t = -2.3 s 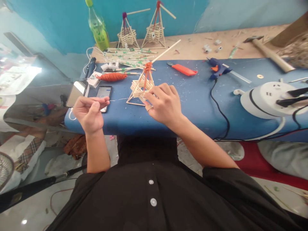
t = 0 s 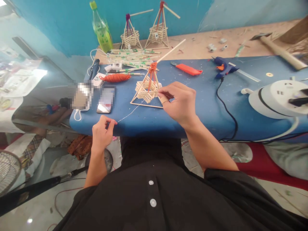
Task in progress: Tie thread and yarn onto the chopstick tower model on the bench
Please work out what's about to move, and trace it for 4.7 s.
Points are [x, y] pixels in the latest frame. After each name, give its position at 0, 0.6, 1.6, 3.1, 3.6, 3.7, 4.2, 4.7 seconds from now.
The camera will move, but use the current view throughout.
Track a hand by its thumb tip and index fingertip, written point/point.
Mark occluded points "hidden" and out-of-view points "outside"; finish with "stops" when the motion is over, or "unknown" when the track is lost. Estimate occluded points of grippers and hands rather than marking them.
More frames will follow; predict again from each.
thin white thread: [130, 113] [121, 117] [119, 118] [117, 118] [116, 118] [116, 118] [111, 117] [129, 115]
small white plastic piece: [160, 87] [155, 89] [154, 90] hidden hidden hidden hidden hidden
left hand: [113, 121]/[113, 123] [102, 129]/[105, 130] [102, 131]/[105, 131] [93, 133]/[95, 134] [96, 135]/[98, 136] [96, 135]/[98, 136] [85, 132]/[86, 134] [106, 128]/[102, 124]
right hand: [161, 93]/[157, 95] [157, 95]/[154, 95] [149, 101]/[152, 103] [154, 100]/[155, 94] [144, 102]/[159, 82] [143, 102]/[158, 83] [159, 92]/[156, 85] [155, 104]/[145, 93]

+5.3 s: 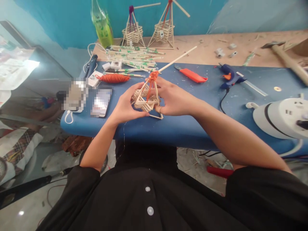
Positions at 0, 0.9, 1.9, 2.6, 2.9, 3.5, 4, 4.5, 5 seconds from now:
small white plastic piece: hidden hidden [151, 101] [161, 94] [168, 101] [164, 111] [164, 111] [162, 107] [162, 105]
left hand: [150, 117]/[145, 83] [145, 107]/[148, 80] [145, 108]/[151, 80] [145, 108]/[152, 84] [145, 108]/[152, 85] [145, 107]/[150, 86] [146, 107]/[150, 88] [146, 107]/[151, 84] [138, 108]/[134, 80]
right hand: [155, 108]/[145, 103] [149, 108]/[140, 101] [153, 109]/[141, 103] [155, 109]/[155, 92] [162, 101]/[166, 98] [160, 112]/[162, 109] [162, 112]/[161, 110] [166, 108]/[158, 106] [170, 110]/[169, 102]

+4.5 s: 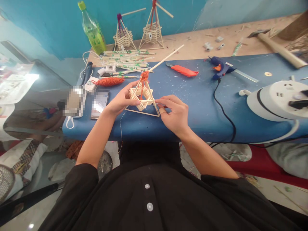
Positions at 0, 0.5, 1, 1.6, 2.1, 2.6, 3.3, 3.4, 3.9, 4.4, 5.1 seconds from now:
chopstick tower model with orange yarn: [142, 96] [142, 95] [142, 95] [142, 96] [144, 91] [143, 92] [146, 93] [146, 93] [146, 93] [146, 93] [149, 92]
thin white thread: [121, 127] [121, 127] [122, 136] [114, 143] [132, 118] [157, 116] [154, 131] [152, 138] [178, 112] [189, 116] [165, 129]
left hand: [141, 105]/[144, 84] [133, 107]/[128, 81] [130, 113]/[129, 111] [128, 113]/[128, 113] [139, 118]/[141, 117] [154, 122]/[158, 123] [138, 139]/[143, 138] [138, 140]/[143, 138] [145, 137]/[142, 144] [129, 108]/[134, 101] [144, 99]/[139, 93]
right hand: [160, 104]/[153, 103] [164, 105]/[162, 98] [144, 105]/[151, 94] [142, 83]/[144, 84] [146, 81]/[146, 76] [150, 80]/[142, 71] [163, 124]/[159, 120] [157, 131]/[152, 119] [151, 144]/[136, 133] [156, 139]/[155, 137] [159, 179]/[157, 182]

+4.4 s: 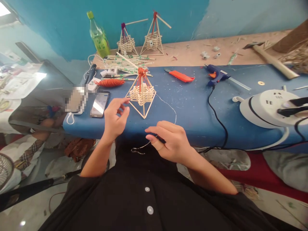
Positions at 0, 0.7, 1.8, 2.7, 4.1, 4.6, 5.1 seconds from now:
thin white thread: [174, 114] [158, 129] [174, 121] hidden hidden [178, 125] [162, 122]
left hand: [126, 108]/[131, 101] [141, 100]/[137, 94] [138, 101]/[137, 87] [142, 101]/[131, 87] [142, 100]/[129, 84] stops
right hand: [147, 136]/[147, 135] [149, 176]/[147, 178] [159, 166]/[154, 174] unknown

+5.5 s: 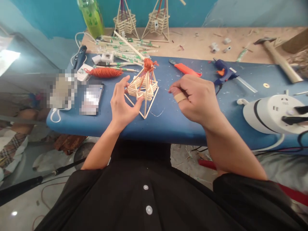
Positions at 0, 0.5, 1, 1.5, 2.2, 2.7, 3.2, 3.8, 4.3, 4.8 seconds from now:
thin white thread: [157, 116] [159, 107] [157, 112] [154, 109] [159, 119] [156, 119] [157, 121] [158, 121] [156, 118] [157, 118]
left hand: [147, 99]/[130, 76] [147, 100]/[131, 77] [146, 100]/[128, 78] [145, 100]/[131, 82] [144, 100]/[128, 81] [144, 99]/[128, 82] [143, 98]/[128, 82] [141, 98]/[130, 85] [142, 98]/[134, 88] [141, 99]/[134, 89]
right hand: [173, 88]/[169, 95] [155, 90]/[156, 95] [149, 94]/[150, 98] [151, 99]/[149, 98] [154, 94]/[155, 94] [152, 94]/[156, 90] [156, 91]/[155, 92] [152, 96]/[153, 97] [155, 90]/[152, 94] [156, 91]/[150, 94]

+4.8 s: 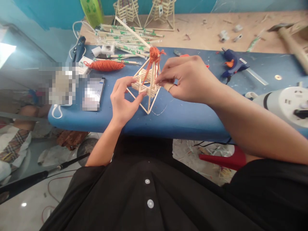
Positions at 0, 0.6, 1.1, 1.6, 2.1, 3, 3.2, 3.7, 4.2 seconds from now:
thin white thread: [161, 113] [166, 114] [166, 109] [162, 106] [158, 104] stops
left hand: [145, 93]/[137, 82] [144, 93]/[137, 82] [144, 93]/[137, 82] [145, 93]/[136, 81] [146, 93]/[137, 82] [145, 93]/[143, 90] [146, 93]/[144, 90] [142, 94]/[147, 93] [143, 94]/[146, 94]
right hand: [161, 85]/[154, 88] [161, 86]/[160, 85] [172, 90]/[174, 82] [164, 83]/[171, 84] [157, 91]/[160, 92] [153, 90]/[157, 87] [151, 91]/[156, 86] [149, 92]/[155, 87] [151, 89]/[154, 87]

